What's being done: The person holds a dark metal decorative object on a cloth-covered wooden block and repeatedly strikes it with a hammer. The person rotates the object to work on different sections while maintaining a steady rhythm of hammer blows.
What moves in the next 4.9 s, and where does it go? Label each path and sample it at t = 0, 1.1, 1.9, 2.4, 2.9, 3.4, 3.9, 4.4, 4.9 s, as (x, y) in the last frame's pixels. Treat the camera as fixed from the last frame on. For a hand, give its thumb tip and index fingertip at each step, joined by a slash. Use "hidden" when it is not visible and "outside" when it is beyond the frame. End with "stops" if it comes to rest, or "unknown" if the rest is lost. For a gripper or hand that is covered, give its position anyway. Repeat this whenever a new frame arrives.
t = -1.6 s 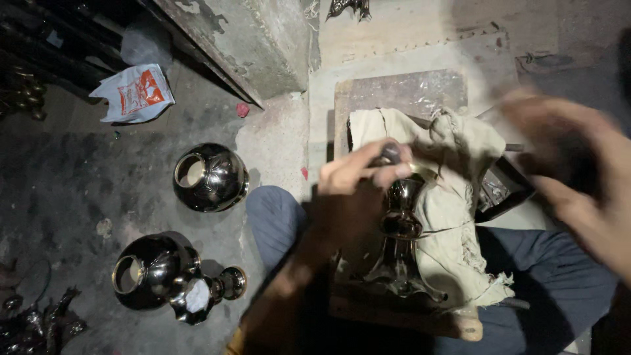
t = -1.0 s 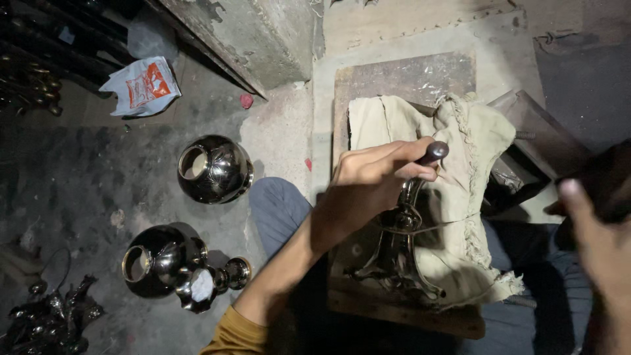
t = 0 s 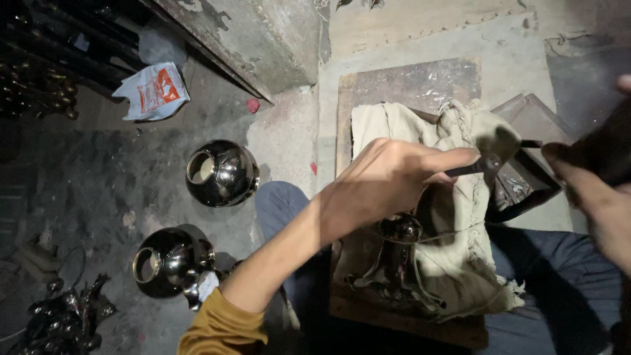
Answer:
dark metal chisel: (461, 170) (443, 141) (441, 162) (437, 169) (399, 157) (369, 161) (408, 154) (470, 166) (481, 178)
wooden block mallet: (601, 148) (581, 194) (618, 166) (578, 132) (444, 127) (392, 117) (583, 94) (607, 171) (580, 193)
left hand: (429, 169)/(477, 157) (409, 159)/(459, 131) (414, 179)/(445, 153) (419, 181)/(440, 153) (402, 178)/(406, 166) (388, 178)/(379, 157) (415, 176)/(422, 147) (452, 172)/(488, 146) (434, 163)/(495, 160)
right hand: (546, 172)/(536, 141) (544, 215)/(581, 184) (584, 197)/(603, 183) (529, 151)/(529, 104) (499, 121)/(460, 76) (466, 94)/(384, 78) (523, 157)/(550, 91) (577, 191)/(581, 181) (565, 209)/(570, 191)

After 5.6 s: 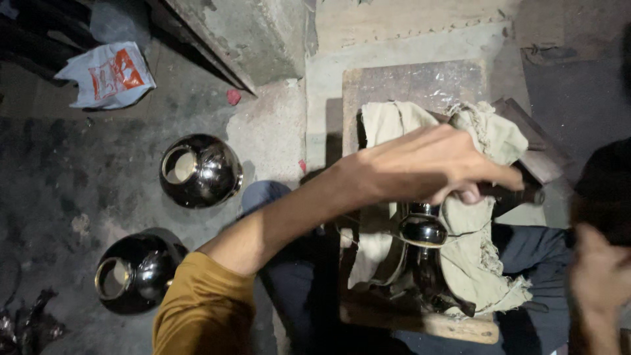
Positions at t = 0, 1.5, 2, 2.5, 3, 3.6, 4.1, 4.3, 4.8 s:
dark metal chisel: (503, 192) (412, 164) (409, 156) (486, 163) (488, 162) (497, 171) (500, 180) (499, 180) (495, 167)
wooden block mallet: (603, 207) (429, 120) (545, 123) (582, 162) (580, 169) (569, 171) (618, 202) (608, 196) (622, 192)
left hand: (484, 174)/(520, 172) (426, 182)/(430, 169) (420, 174)/(431, 168) (459, 151)/(492, 145) (456, 158)/(492, 142) (464, 174)/(507, 147) (478, 187)/(519, 160) (475, 182)/(513, 158) (461, 171)/(504, 145)
right hand: (571, 223)/(601, 202) (486, 113)/(420, 73) (557, 173)/(548, 100) (534, 187)/(552, 177) (561, 190)/(578, 165) (548, 186)/(577, 148) (563, 203)/(610, 185) (563, 216)/(611, 188) (600, 186)/(587, 200)

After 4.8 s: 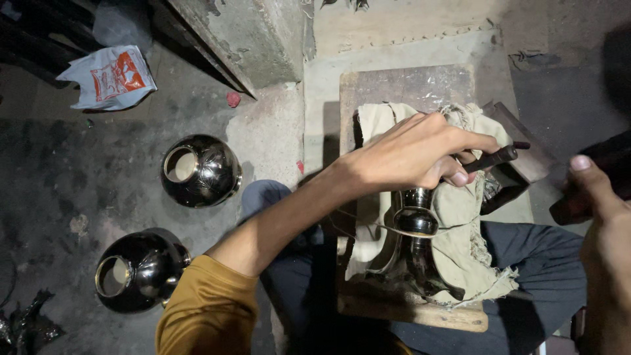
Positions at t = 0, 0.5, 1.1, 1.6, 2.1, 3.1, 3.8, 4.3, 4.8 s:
dark metal chisel: (483, 163) (467, 154) (431, 153) (423, 160) (416, 159) (371, 153) (470, 176) (491, 180) (491, 187)
wooden block mallet: (601, 187) (563, 101) (467, 115) (500, 44) (495, 38) (576, 151) (574, 192) (572, 193) (579, 196)
left hand: (452, 167)/(491, 142) (434, 156)/(469, 133) (420, 163)/(424, 135) (421, 170)/(431, 167) (423, 171)/(427, 165) (385, 156)/(378, 142) (432, 177)/(480, 164) (445, 183)/(499, 169) (452, 176)/(488, 179)
right hand: (581, 182)/(570, 196) (534, 130)/(550, 64) (526, 138)/(475, 86) (515, 98)/(516, 8) (515, 97)/(515, 2) (547, 190)/(572, 149) (531, 205)/(544, 207) (547, 192)/(540, 200) (540, 198)/(545, 172)

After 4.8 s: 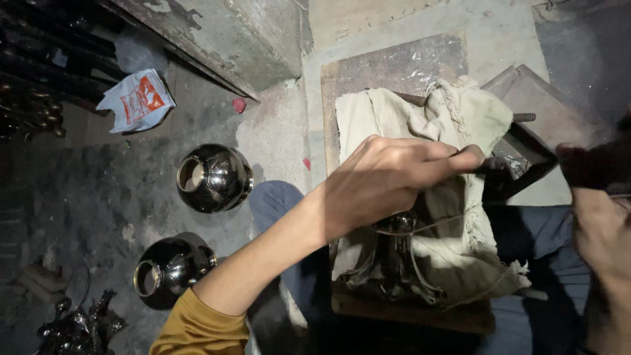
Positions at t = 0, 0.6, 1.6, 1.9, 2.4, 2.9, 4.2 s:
dark metal chisel: (477, 168) (491, 160) (426, 160) (431, 154) (430, 156) (422, 164) (412, 189)
wooden block mallet: (603, 166) (620, 154) (616, 135) (613, 110) (531, 118) (619, 108) outside
left hand: (432, 159)/(471, 158) (447, 144)/(513, 134) (413, 170)/(428, 149) (397, 172)/(428, 148) (396, 173)/(421, 160) (396, 167)/(412, 160) (398, 183)/(406, 172)
right hand: (554, 172)/(557, 140) (548, 171)/(593, 146) (551, 166)/(584, 147) (586, 153)/(584, 128) (571, 150)/(553, 113) (577, 138)/(575, 119) (612, 189)/(604, 143)

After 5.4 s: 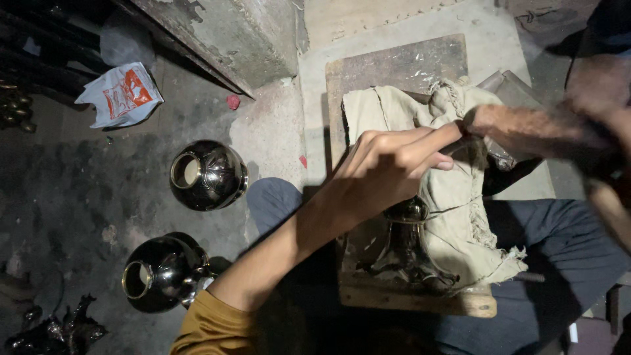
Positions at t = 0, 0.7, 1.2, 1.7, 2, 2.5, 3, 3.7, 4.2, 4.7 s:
dark metal chisel: (452, 144) (471, 138) (484, 141) (491, 156) (489, 148) (441, 136) (442, 145) (437, 130) (443, 131) (454, 129)
wooden block mallet: (547, 136) (611, 168) (598, 140) (541, 152) (556, 163) (597, 110) (507, 113) (579, 62) (526, 109) (533, 108)
left hand: (446, 160)/(457, 128) (472, 153)/(487, 118) (449, 144)/(500, 118) (464, 140)/(503, 145) (463, 152)/(510, 129) (432, 154)/(439, 130) (439, 152)/(446, 129) (433, 151)/(432, 118) (440, 152)/(439, 120) (444, 152)/(452, 117)
right hand: (564, 154)/(556, 125) (565, 134)/(565, 138) (528, 170)/(563, 127) (509, 176)/(563, 136) (515, 188)/(550, 163) (538, 157)/(577, 128) (549, 151)/(553, 82) (551, 126)/(531, 61) (566, 137)/(549, 98) (561, 141)/(564, 81)

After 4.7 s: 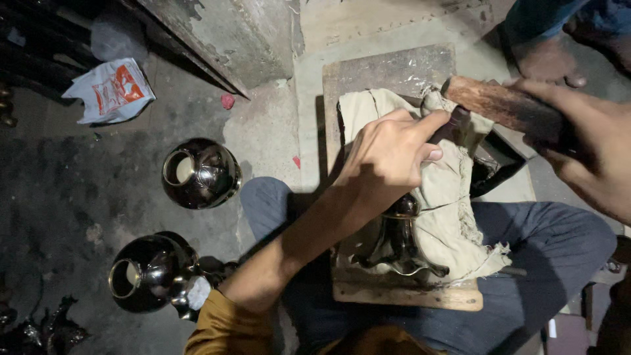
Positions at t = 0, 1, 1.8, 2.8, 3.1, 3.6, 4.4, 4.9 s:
dark metal chisel: (447, 128) (472, 147) (483, 142) (488, 162) (491, 160) (489, 164) (316, 117) (309, 212)
wooden block mallet: (518, 111) (565, 127) (586, 173) (587, 219) (574, 208) (535, 178) (602, 213) (570, 179)
left hand: (437, 149)/(445, 117) (428, 143)/(480, 121) (462, 150)/(491, 121) (468, 159)/(515, 137) (471, 157)/(514, 136) (475, 145)/(469, 152) (316, 121)/(320, 103) (308, 216)/(305, 204)
right hand: (542, 142)/(545, 86) (519, 164)/(574, 110) (528, 191)/(590, 167) (521, 238)/(586, 208) (520, 225)/(580, 193) (518, 213)/(565, 178) (554, 239)/(610, 227) (509, 212)/(556, 203)

